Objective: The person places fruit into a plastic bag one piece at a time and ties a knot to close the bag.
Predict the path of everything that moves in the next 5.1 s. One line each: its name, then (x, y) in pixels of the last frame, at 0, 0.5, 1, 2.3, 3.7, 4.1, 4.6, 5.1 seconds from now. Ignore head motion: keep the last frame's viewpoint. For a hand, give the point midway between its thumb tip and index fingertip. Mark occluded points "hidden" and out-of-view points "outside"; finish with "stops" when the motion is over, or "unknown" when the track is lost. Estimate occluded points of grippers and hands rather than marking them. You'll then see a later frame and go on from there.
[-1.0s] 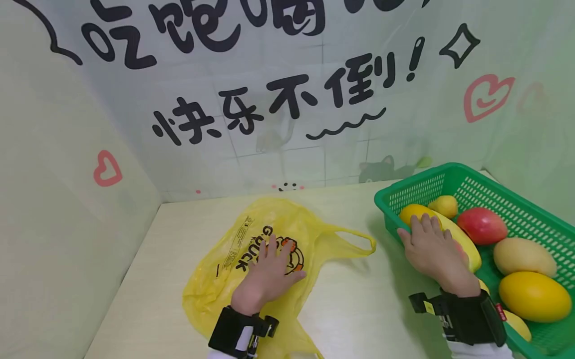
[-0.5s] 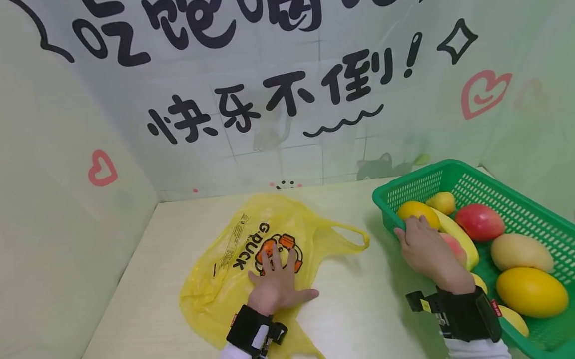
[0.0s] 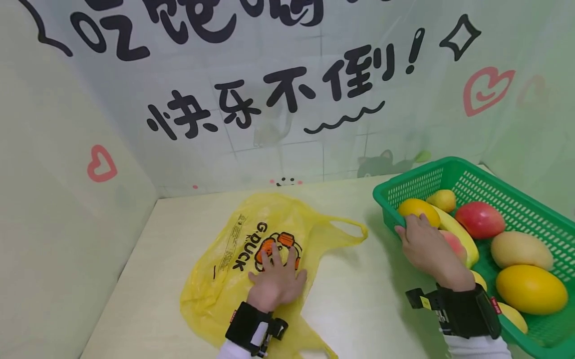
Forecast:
yellow plastic bag: (253, 269) (254, 269) (254, 271) (272, 274) (276, 277) (278, 269) (276, 270) (271, 271)
green plastic basket: (487, 244) (486, 244) (475, 242) (464, 241) stops
left hand: (296, 254) (298, 261) (294, 261) (291, 259) (282, 246) (265, 233) (249, 223) (224, 216)
right hand: (392, 229) (390, 224) (381, 224) (373, 228) (307, 278) (309, 282) (314, 280) (316, 279)

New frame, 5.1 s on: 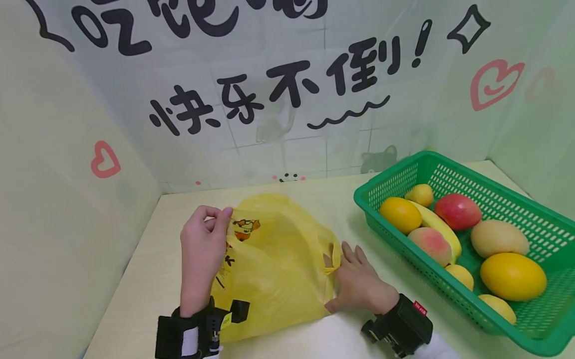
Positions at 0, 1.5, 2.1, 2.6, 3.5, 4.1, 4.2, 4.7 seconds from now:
left hand: (227, 212) (246, 217) (245, 218) (245, 218) (247, 219) stops
right hand: (319, 276) (343, 243) (373, 212) (373, 196) (378, 209) stops

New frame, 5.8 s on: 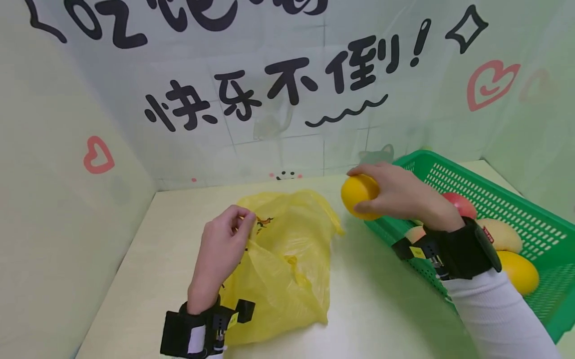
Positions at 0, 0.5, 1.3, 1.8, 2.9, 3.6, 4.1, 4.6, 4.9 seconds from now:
small yellow-orange citrus fruit: (362, 196) (310, 226) (294, 226) (297, 217) (304, 214) stops
right hand: (346, 192) (298, 221) (283, 222) (287, 213) (294, 211) (301, 220) (320, 200) (358, 183) (373, 190)

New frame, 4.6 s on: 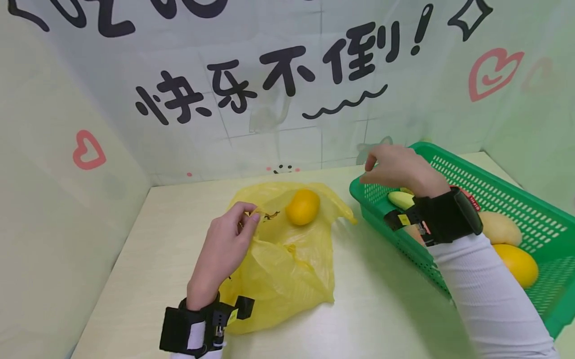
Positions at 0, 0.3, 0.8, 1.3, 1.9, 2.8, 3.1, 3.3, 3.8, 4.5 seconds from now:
pink and cream peach: (418, 237) (418, 237) (418, 237) (418, 237) (426, 238) (421, 230) (414, 213) (404, 194) (354, 196) (305, 227)
right hand: (357, 178) (372, 185) (391, 202) (400, 225) (402, 231) (400, 223) (397, 208) (387, 191) (339, 194) (292, 225)

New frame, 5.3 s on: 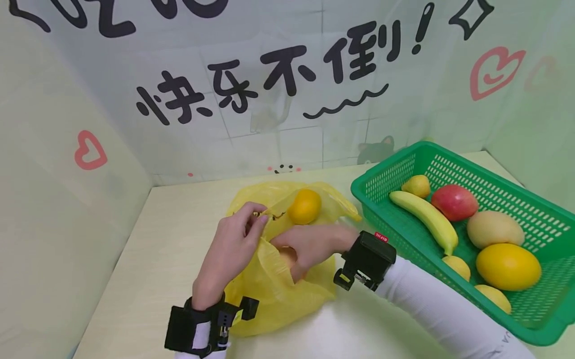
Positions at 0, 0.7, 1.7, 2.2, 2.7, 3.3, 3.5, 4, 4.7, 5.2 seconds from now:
right hand: (279, 268) (281, 290) (282, 283) (286, 259) (323, 230) (381, 193) (401, 196) (432, 197) (434, 193) (431, 199)

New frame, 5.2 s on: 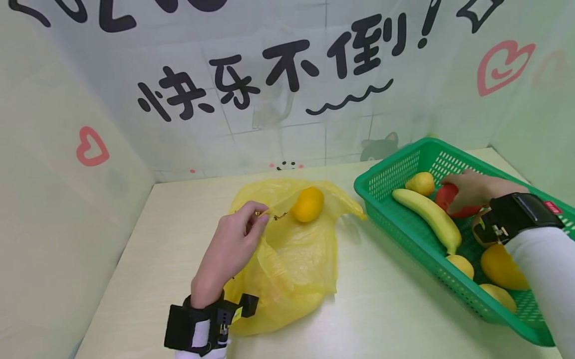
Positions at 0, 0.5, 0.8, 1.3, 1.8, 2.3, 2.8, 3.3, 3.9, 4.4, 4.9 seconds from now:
red apple: (457, 200) (458, 200) (458, 200) (455, 183) (427, 172) (382, 186) (344, 206) (314, 222) (294, 237) (283, 250) (280, 256)
right hand: (436, 197) (436, 198) (438, 194) (436, 177) (407, 172) (369, 187) (334, 207) (305, 222) (284, 234) (274, 249) (272, 256)

